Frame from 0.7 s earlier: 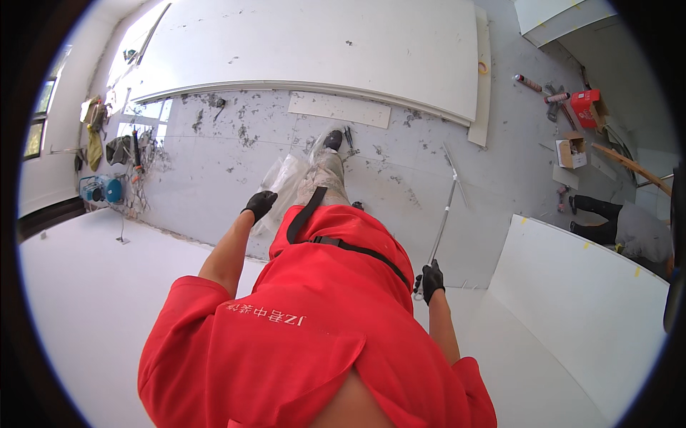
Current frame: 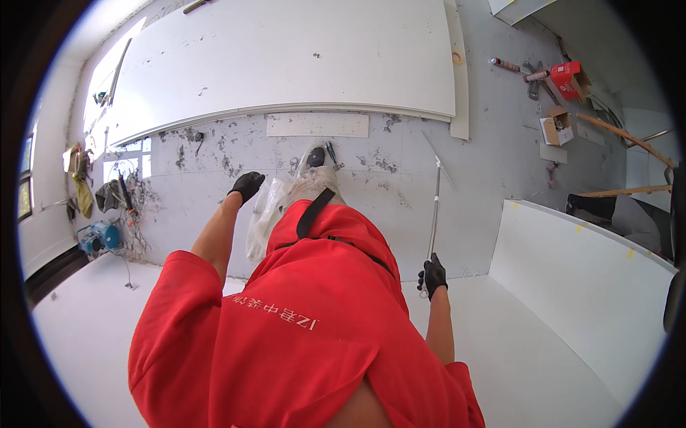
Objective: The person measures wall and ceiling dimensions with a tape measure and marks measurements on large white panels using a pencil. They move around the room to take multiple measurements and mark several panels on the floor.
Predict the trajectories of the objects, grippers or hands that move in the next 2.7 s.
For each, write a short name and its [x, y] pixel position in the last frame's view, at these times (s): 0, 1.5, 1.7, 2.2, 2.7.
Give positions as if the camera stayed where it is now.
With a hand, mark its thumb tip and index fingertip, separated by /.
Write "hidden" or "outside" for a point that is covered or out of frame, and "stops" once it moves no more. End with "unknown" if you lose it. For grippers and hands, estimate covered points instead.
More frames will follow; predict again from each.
long metal pole with T-shaped head: [435, 214] [409, 276] [423, 255] [429, 218] [423, 223]
blue and black utility knife: [331, 153] [331, 153] [331, 153] [331, 153] [359, 125]
left hand: [265, 175]/[262, 179] [288, 240]/[286, 241] [276, 240]/[274, 248] [306, 180]/[300, 178] [354, 133]/[353, 127]
right hand: [427, 264]/[434, 254] [426, 333]/[429, 320] [424, 319]/[429, 307] [392, 284]/[395, 284] [367, 280]/[364, 283]

